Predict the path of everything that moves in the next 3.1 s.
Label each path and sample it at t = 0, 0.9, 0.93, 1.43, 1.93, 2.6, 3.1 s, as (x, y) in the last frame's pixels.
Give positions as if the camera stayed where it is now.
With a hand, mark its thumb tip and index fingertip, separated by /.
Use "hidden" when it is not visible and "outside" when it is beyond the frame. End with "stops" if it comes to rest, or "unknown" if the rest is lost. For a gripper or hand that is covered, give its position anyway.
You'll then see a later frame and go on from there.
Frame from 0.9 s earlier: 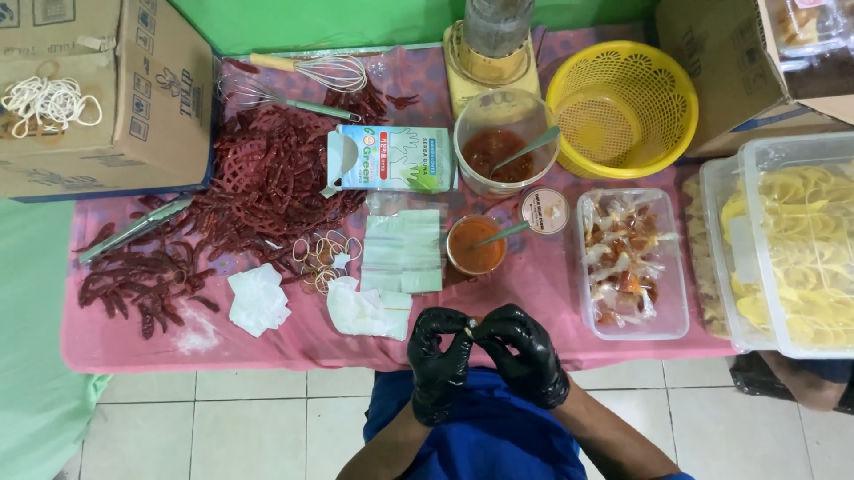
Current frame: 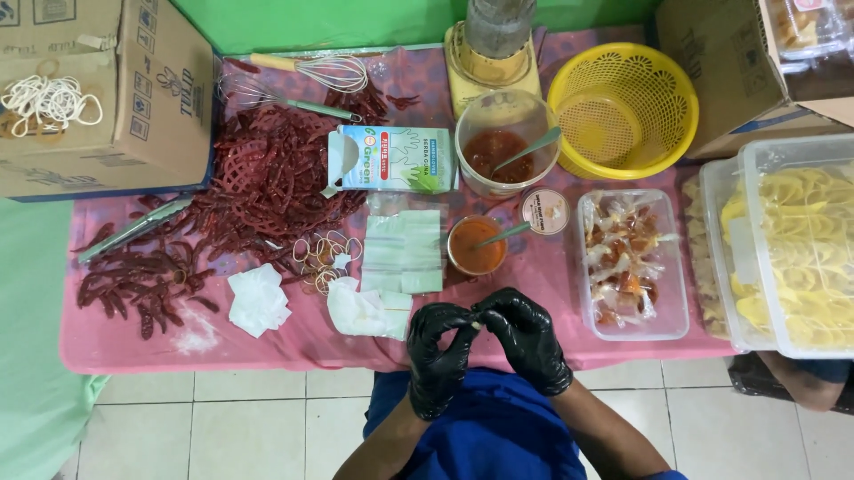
small plastic sauce packet: (474, 327) (475, 336) (474, 337) (480, 329) (480, 330) (504, 332) (631, 276)
left hand: (474, 323)/(465, 317) (484, 335)/(480, 325) (482, 334)/(477, 325) (485, 330)/(481, 321) (484, 327)/(485, 318) (502, 334)/(503, 329) (441, 298)/(473, 289)
right hand: (484, 310)/(477, 314) (488, 326)/(486, 333) (489, 327)/(486, 333) (498, 318)/(495, 326) (501, 315)/(498, 326) (519, 319)/(514, 331) (630, 286)/(642, 277)

